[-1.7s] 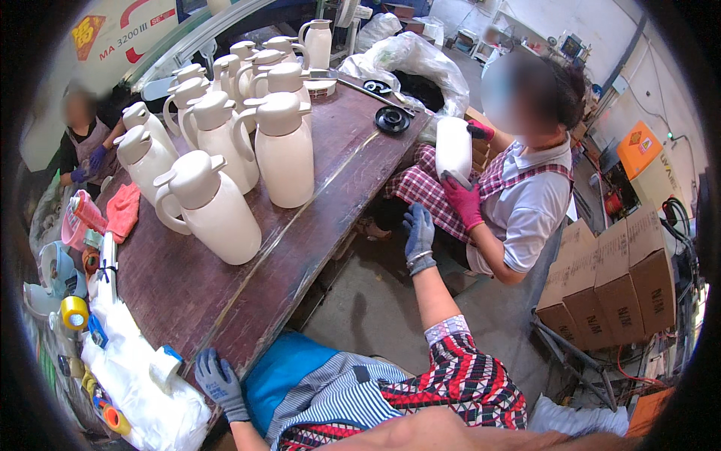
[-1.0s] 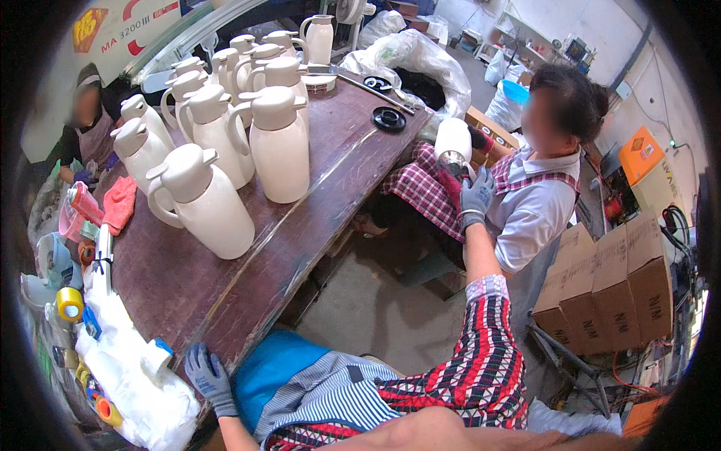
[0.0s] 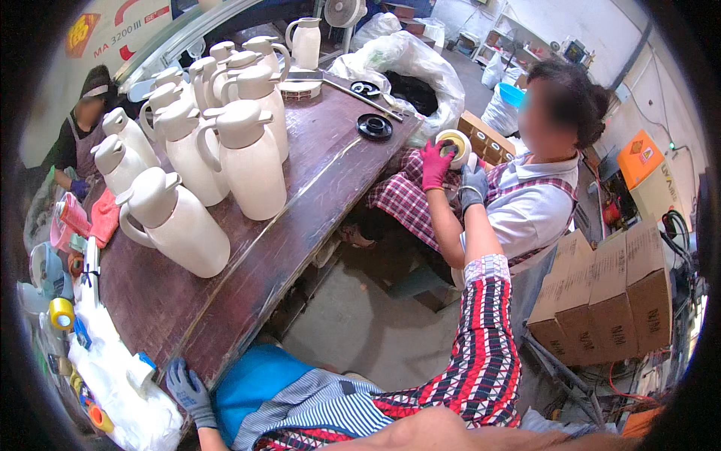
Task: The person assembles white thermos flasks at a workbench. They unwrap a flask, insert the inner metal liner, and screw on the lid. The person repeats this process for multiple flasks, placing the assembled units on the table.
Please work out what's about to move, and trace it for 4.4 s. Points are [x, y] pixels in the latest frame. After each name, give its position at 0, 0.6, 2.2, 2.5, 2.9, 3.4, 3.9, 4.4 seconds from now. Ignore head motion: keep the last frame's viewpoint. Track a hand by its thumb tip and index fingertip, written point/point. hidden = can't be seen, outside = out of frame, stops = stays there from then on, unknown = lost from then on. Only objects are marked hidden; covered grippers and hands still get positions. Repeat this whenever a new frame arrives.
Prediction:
beige flask collar with handle and spout: [472, 163] [412, 182] [191, 404] [218, 421] [212, 418] [192, 408] [184, 414] [153, 374]
beige flask lid stopper: hidden [400, 190] [207, 430] [240, 441] [232, 441] [198, 408] [192, 422] [160, 384]
thin copper trim ring: hidden hidden [194, 395] [226, 412] [217, 412] [202, 411] hidden hidden
left hand: [191, 372]/[180, 360] [193, 371]/[172, 358] [193, 414]/[196, 398] [228, 419]/[229, 404] [211, 424]/[218, 405] [169, 416]/[171, 399] [157, 400]/[160, 385] [125, 373]/[137, 380]
right hand: [462, 163]/[471, 168] [410, 176]/[423, 158] [197, 407]/[186, 386] [211, 427]/[207, 418] [203, 408]/[200, 401] [204, 424]/[180, 370] [208, 440]/[171, 405] [217, 409]/[202, 413]

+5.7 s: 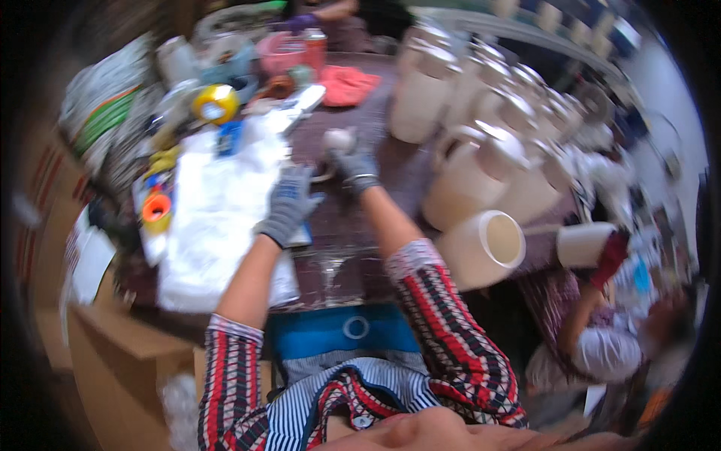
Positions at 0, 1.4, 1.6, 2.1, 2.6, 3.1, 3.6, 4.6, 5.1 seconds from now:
beige flask collar with handle and spout: [329, 167] [348, 235] [298, 209] [234, 213] [224, 241] [261, 247] [290, 252] [310, 264] [236, 275]
beige flask lid stopper: [338, 142] [378, 231] [366, 235] [403, 217] stops
white open flask body shell: [481, 249] [481, 249] [481, 249] [481, 249] [481, 249] [481, 249] [481, 249] [463, 284] [370, 244]
small white gasket ring: [356, 328] [356, 328] [356, 328] [356, 328] [359, 324] [429, 321] [521, 289] [547, 228] [547, 228]
thin copper trim ring: hidden [289, 234] [250, 241] [232, 265] [247, 279] [260, 291] hidden hidden hidden
left hand: [316, 199]/[308, 173] [306, 271]/[316, 255] [275, 263]/[264, 245] [198, 260]/[220, 255] [212, 296]/[221, 275] [233, 293]/[248, 279] [264, 292]/[277, 281] [294, 307]/[309, 297] [253, 331]/[256, 309]
right hand: [330, 151]/[349, 133] [359, 272]/[400, 203] [355, 243]/[367, 205] [362, 274]/[365, 252] [365, 334]/[362, 323] [446, 326]/[439, 315] [513, 296]/[520, 291] [473, 333]/[494, 316] [400, 267]/[420, 244]

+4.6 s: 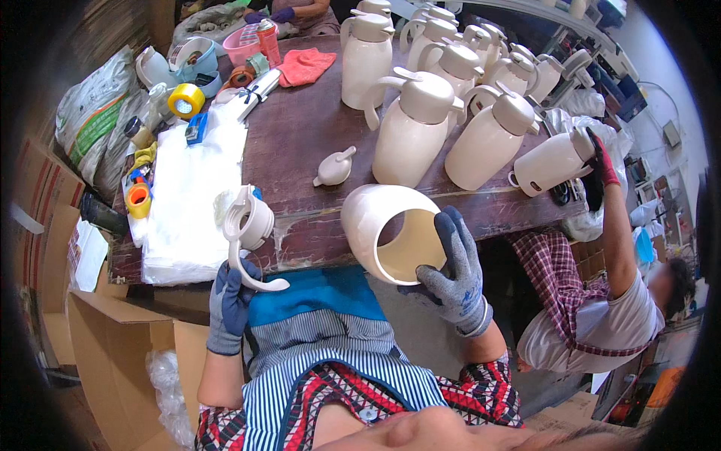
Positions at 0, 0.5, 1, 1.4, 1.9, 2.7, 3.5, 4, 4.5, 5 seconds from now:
beige flask collar with handle and spout: [246, 223] [160, 252] [129, 291] [196, 287] [184, 199] [142, 160] [173, 133] [210, 141] [234, 152] [186, 129]
white open flask body shell: [392, 232] [295, 196] [289, 150] stops
thin copper trim ring: hidden hidden hidden [220, 315] [179, 291] [83, 314] [137, 123] hidden hidden hidden
left hand: [231, 263]/[250, 256] [196, 286]/[202, 268] [185, 309]/[182, 290] [214, 321]/[214, 299] [173, 295]/[169, 284] [95, 304]/[90, 300] [143, 133]/[146, 128] [237, 57]/[239, 56] [260, 45]/[261, 35] [175, 210]/[170, 203]
right hand: [408, 287]/[422, 263] [316, 214]/[330, 188] [251, 272]/[237, 243] [254, 314]/[246, 297] [236, 256]/[231, 245] [184, 203]/[187, 200] [199, 182]/[206, 175] [220, 198]/[230, 192] [246, 211]/[252, 206] [212, 180]/[213, 172]

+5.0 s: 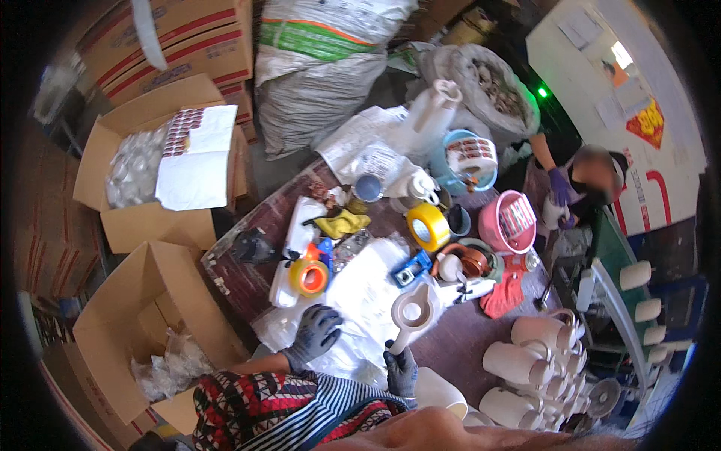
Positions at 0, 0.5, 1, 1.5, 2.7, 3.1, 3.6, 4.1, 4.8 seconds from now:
beige flask collar with handle and spout: [413, 312] [387, 200] [346, 199] [349, 196] [386, 218] [381, 224] stops
left hand: [338, 330]/[338, 320] [250, 273]/[234, 263] [254, 276]/[237, 266] [252, 271]/[236, 262] [241, 268]/[228, 263] [237, 262]/[223, 255] [234, 255]/[220, 248] [399, 394]/[421, 377] [421, 396]/[436, 379]
right hand: [385, 355]/[390, 345] [389, 265]/[395, 253] [362, 251]/[368, 236] [385, 252]/[370, 247] [381, 227]/[374, 230] [347, 241]/[341, 245] [375, 370]/[373, 361] [410, 412]/[422, 409] [427, 382]/[447, 373]

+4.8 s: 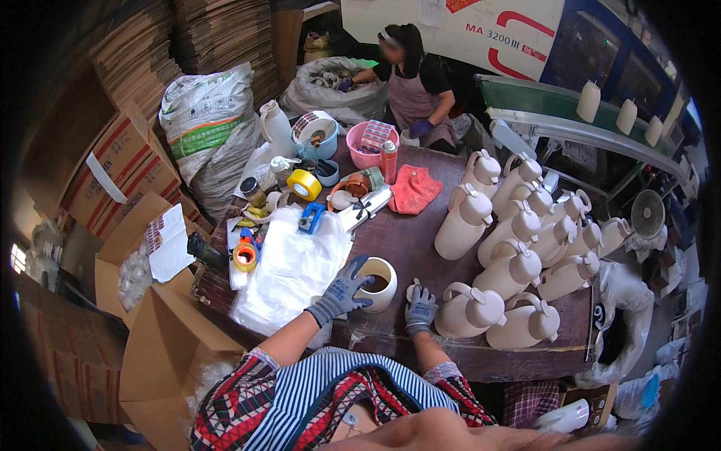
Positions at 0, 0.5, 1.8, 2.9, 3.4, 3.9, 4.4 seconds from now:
beige flask collar with handle and spout: hidden hidden [354, 155] [342, 194] [280, 221] [303, 251] [317, 270]
thin copper trim ring: hidden hidden hidden [358, 208] [281, 242] [310, 257] [327, 269]
left hand: [370, 301]/[368, 277] [351, 280]/[348, 268] [357, 256]/[353, 241] [356, 227]/[353, 216] [258, 234]/[269, 227] [287, 263]/[281, 236] [305, 265]/[304, 239]
right hand: [407, 307]/[417, 286] [401, 303]/[413, 291] [401, 215]/[415, 204] [367, 196]/[366, 192] [311, 249]/[326, 214] [337, 260]/[329, 259] [344, 287]/[335, 291]

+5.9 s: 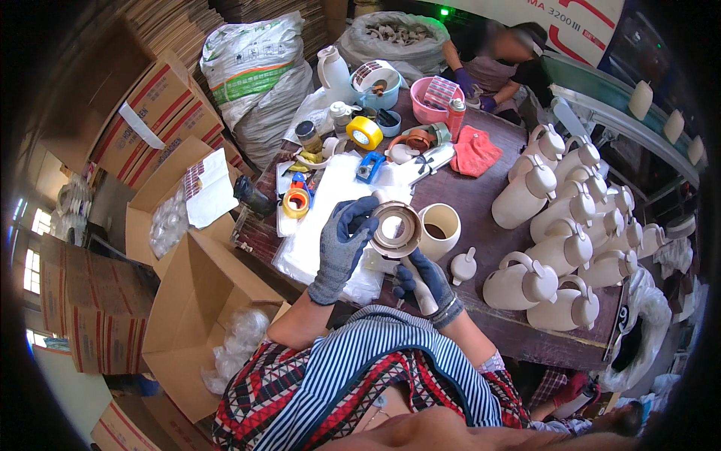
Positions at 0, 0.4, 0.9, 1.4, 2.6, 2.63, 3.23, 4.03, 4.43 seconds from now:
beige flask collar with handle and spout: [395, 230] [398, 233] [399, 233] [396, 231] [416, 226] [416, 226] [402, 244] [405, 259] [420, 266]
thin copper trim ring: [395, 229] [398, 232] [399, 232] [395, 231] [359, 230] [357, 230] [355, 223] [408, 263] [420, 273]
left hand: [375, 223]/[369, 199] [361, 216]/[372, 204] [370, 217]/[378, 207] [378, 222]/[376, 206] [367, 204]/[373, 192] [367, 205]/[374, 192] [385, 209]/[399, 205] [384, 225]/[421, 205] [415, 226]/[441, 221]
right hand: [408, 254]/[395, 252] [401, 263]/[394, 255] [411, 254]/[389, 259] [412, 249]/[396, 257] [423, 249]/[400, 250] [424, 249]/[400, 250] [394, 276]/[383, 267] [418, 291]/[420, 274] [435, 301]/[438, 281]

